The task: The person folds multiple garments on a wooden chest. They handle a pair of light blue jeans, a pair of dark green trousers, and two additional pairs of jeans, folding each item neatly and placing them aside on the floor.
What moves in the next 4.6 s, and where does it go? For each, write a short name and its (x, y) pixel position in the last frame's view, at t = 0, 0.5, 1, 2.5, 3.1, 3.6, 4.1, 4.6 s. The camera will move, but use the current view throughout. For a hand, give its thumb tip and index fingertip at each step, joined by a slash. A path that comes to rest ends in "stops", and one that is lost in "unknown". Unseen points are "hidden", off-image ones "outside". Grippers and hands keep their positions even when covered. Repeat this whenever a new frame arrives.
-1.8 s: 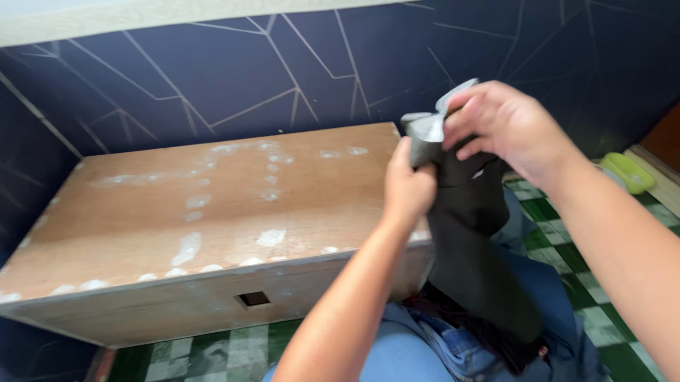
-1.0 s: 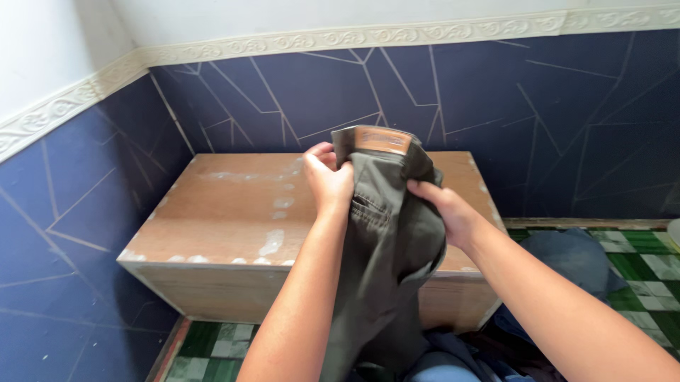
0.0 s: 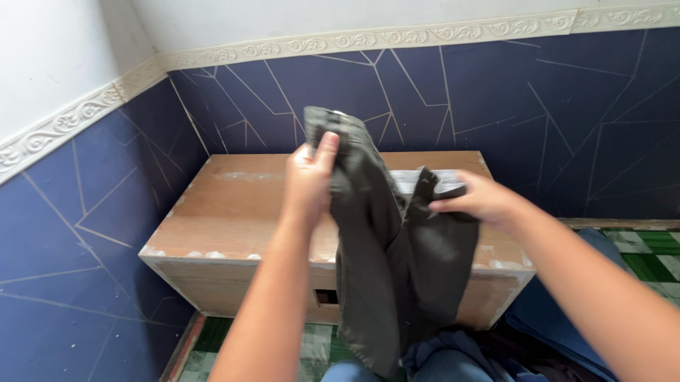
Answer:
dark green shorts: (395, 249) (462, 176) (400, 187) (339, 219) (363, 228) (365, 240) (376, 238) (358, 207)
left hand: (332, 135)/(342, 144) (332, 108)/(335, 99) (299, 161)/(293, 165) (224, 271)/(203, 269) (248, 259)/(257, 251) (256, 329)/(276, 288) (265, 283)/(270, 283) (230, 218)/(234, 218)
right hand: (432, 208)/(432, 182) (563, 58)/(576, 38) (397, 48)/(410, 39) (440, 224)/(446, 225) (406, 318)/(391, 304) (492, 285)/(484, 284) (528, 243)/(521, 247) (443, 114)/(442, 107)

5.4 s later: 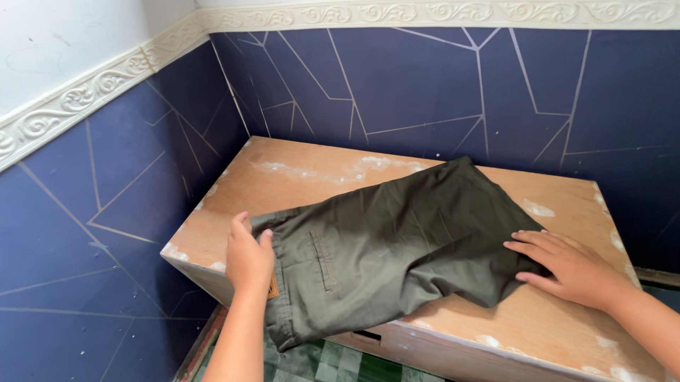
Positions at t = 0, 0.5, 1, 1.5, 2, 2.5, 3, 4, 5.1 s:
dark green shorts: (398, 246) (404, 245) (450, 230) (453, 226) (471, 235) (461, 237) (467, 240) (461, 237) (407, 236)
left hand: (269, 231)/(243, 216) (293, 263)/(268, 269) (329, 196)/(304, 169) (526, 312)/(525, 289) (548, 327)/(554, 311) (522, 287)/(509, 279) (458, 261)/(423, 226) (548, 299)/(514, 245) (470, 242)/(462, 198)
right hand: (520, 280)/(503, 242) (533, 232)/(554, 222) (591, 236)/(605, 238) (622, 304)/(595, 282) (649, 293)/(635, 281) (605, 268)/(617, 263) (545, 262)/(551, 223) (585, 259)/(593, 229) (470, 262)/(467, 226)

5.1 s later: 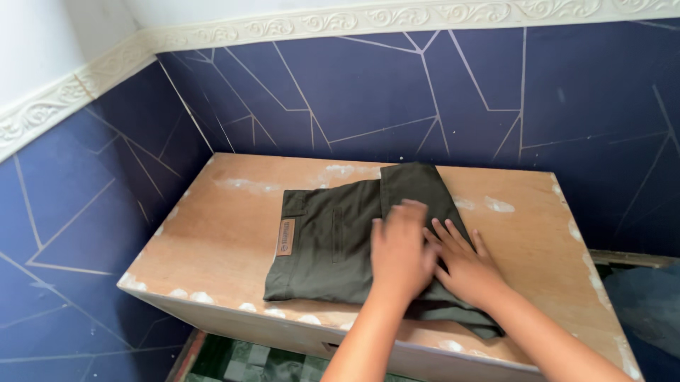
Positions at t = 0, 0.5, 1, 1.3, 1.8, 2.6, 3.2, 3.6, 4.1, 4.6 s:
dark green shorts: (367, 246) (370, 243) (375, 247) (360, 254) (374, 261) (388, 225) (394, 287) (402, 275) (408, 278) (326, 313)
left hand: (426, 247)/(413, 204) (441, 275)/(421, 235) (439, 277)/(422, 238) (409, 234)/(396, 220) (339, 208)/(362, 202) (315, 263)/(333, 250) (338, 354)/(342, 326) (352, 317)/(331, 335) (348, 309)/(346, 315) (231, 323)/(238, 300)
right hand: (432, 265)/(427, 229) (415, 205)/(414, 176) (424, 180)/(437, 165) (396, 205)/(394, 191) (455, 287)/(452, 269) (518, 256)/(480, 225) (516, 332)/(478, 294) (490, 264)/(501, 256) (482, 264)/(501, 245) (395, 259)/(377, 232)

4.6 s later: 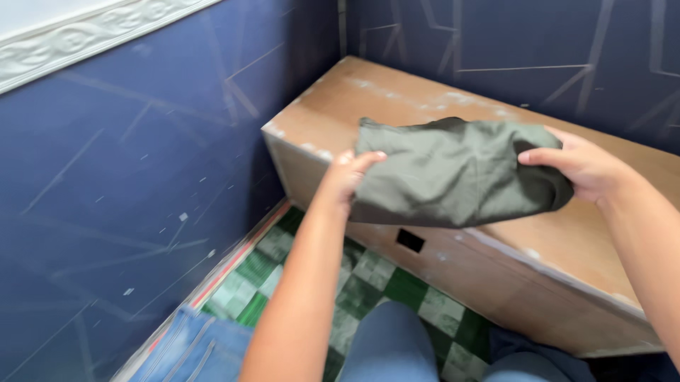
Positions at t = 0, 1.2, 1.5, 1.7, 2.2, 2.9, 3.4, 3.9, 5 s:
dark green shorts: (457, 173) outside outside outside outside hidden hidden hidden hidden
left hand: (381, 156)/(381, 151) outside outside outside (260, 264)/(227, 237) (663, 282)/(671, 224) outside outside (621, 117)/(621, 124)
right hand: (523, 158)/(507, 141) (247, 354)/(240, 317) (261, 364)/(247, 345) (259, 374)/(242, 355) (317, 286)/(300, 260) outside outside outside outside

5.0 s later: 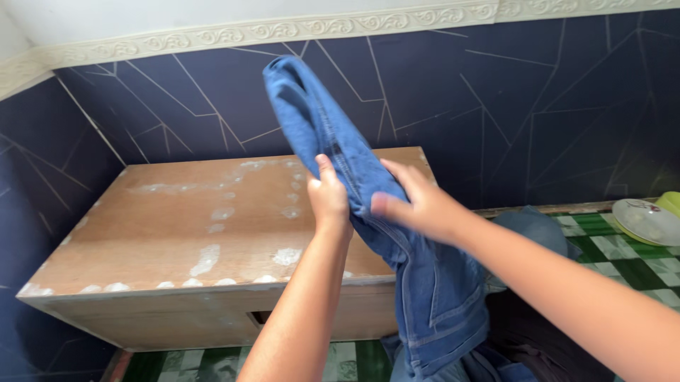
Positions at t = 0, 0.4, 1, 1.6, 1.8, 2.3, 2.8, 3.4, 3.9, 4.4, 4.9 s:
blue jeans: (388, 223) (365, 191) (304, 152) (365, 83) (294, 167) (285, 190) (282, 188) (270, 173) (253, 215) (258, 221) (267, 222)
left hand: (317, 154)/(331, 153) (266, 146)/(296, 144) (154, 178)/(149, 165) (462, 219)/(439, 190) (423, 256)/(424, 241) (215, 212)/(190, 226) (198, 197)/(189, 188) (149, 154)/(153, 152) (84, 271)/(17, 302) (320, 219)/(303, 199) (382, 240)/(373, 211)
right hand: (374, 205)/(382, 160) (415, 227)/(406, 196) (458, 134)/(456, 121) (265, 64)/(244, 60) (233, 231)/(187, 199) (377, 234)/(363, 198) (418, 204)/(423, 198) (450, 164)/(457, 154) (456, 233)/(445, 208) (447, 229)/(471, 212) (479, 205)/(469, 202)

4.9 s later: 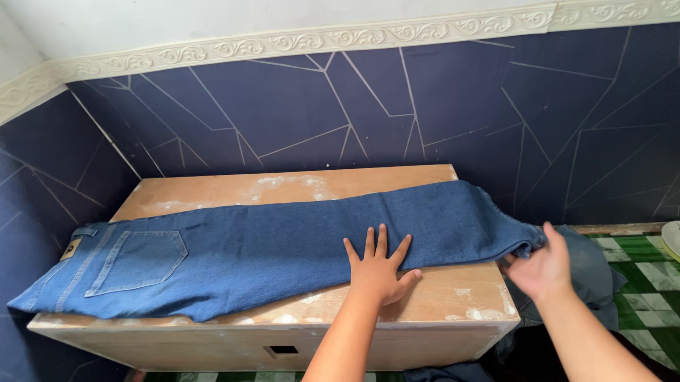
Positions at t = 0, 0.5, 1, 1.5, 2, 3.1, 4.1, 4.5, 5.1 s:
blue jeans: (292, 249) (275, 253) (239, 253) (237, 258) (227, 261) (296, 257) (255, 256) (256, 248) (247, 249)
left hand: (420, 273)/(408, 237) (342, 194)/(356, 198) (270, 222)/(261, 196) (245, 255)/(227, 237) (275, 250)/(260, 226) (340, 187)/(355, 194) (171, 259)/(155, 255) (225, 255)/(188, 228) (166, 242)/(151, 228)
right hand: (532, 233)/(518, 227) (429, 177)/(456, 136) (362, 228)/(363, 202) (354, 275)/(349, 220) (368, 239)/(373, 216) (378, 204)/(380, 157) (283, 331)/(268, 286) (287, 269)/(284, 237) (298, 259)/(295, 229)

